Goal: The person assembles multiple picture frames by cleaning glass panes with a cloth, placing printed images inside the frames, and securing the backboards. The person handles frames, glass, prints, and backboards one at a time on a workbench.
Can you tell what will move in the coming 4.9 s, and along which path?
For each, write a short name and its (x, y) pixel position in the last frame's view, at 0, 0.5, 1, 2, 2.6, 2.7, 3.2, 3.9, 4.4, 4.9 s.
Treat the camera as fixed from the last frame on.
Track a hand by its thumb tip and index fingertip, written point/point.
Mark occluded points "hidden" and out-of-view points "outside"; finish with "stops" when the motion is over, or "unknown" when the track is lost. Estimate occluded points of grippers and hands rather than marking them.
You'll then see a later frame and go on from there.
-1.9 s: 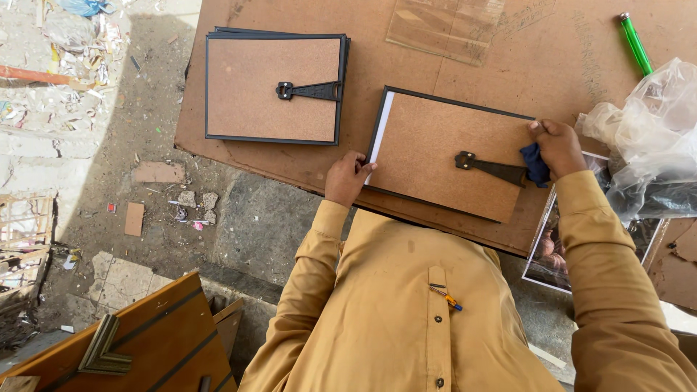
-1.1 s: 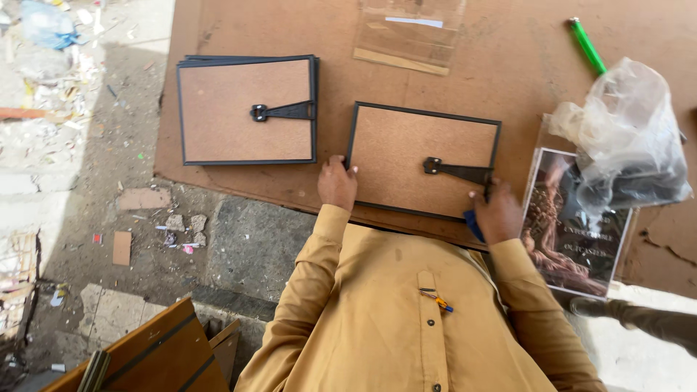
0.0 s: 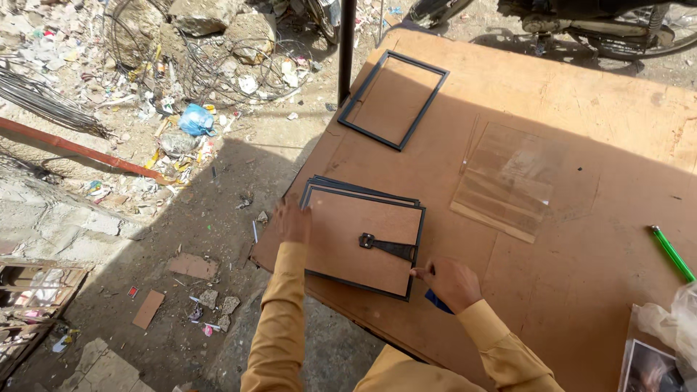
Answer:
brown backboard with black stand: (359, 242) (405, 227) stops
black picture frame: (359, 242) (397, 226) stops
empty black picture frame: (393, 100) (414, 94) (408, 73) (607, 301) (603, 268) (609, 274) (640, 342) outside stops
clear glass pane: (507, 180) (507, 180) (525, 167) (525, 254) (540, 251) (540, 253) outside (592, 294) (618, 340) (620, 351)
dark blue cloth: (437, 301) (519, 274) (599, 249) (598, 249) (619, 248) (638, 250) outside outside outside outside
left hand: (311, 207)/(298, 197) (374, 114)/(362, 126) (370, 103)/(370, 105) (476, 290)/(482, 292) (481, 279)/(487, 279) (483, 280)/(489, 280) (477, 264)/(484, 267) (566, 240)/(574, 246) (639, 331)/(632, 330) (684, 346)/(657, 344)
right hand: (415, 269)/(433, 277) (561, 284)/(575, 291) (531, 228)/(545, 197) (585, 205)/(601, 194) (597, 225)/(609, 221) (613, 230)/(623, 231) outside outside outside outside

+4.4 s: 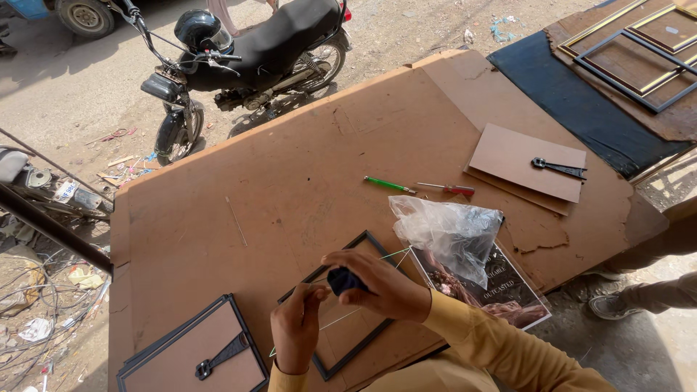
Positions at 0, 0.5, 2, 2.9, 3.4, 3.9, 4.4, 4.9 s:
clear glass pane: (343, 294) (344, 301) (353, 308) (319, 309) (368, 257) (352, 288) (347, 299) (344, 284)
dark blue cloth: (345, 282) (370, 268) (366, 308) (361, 278) (373, 225) (334, 256) (366, 281) (376, 255)
left hand: (319, 289)/(318, 291) (324, 280)/(324, 290) (317, 297)/(318, 277) (268, 332)/(238, 329) (338, 264)/(333, 245) (330, 268)/(327, 249) (353, 282)/(345, 251) (296, 279)/(311, 258)
right hand: (352, 295)/(341, 256) (369, 274)/(349, 235) (363, 310)/(366, 299) (364, 288)/(364, 275) (378, 228)/(373, 183) (347, 283)/(340, 250) (375, 296)/(377, 286) (384, 269)/(385, 262)

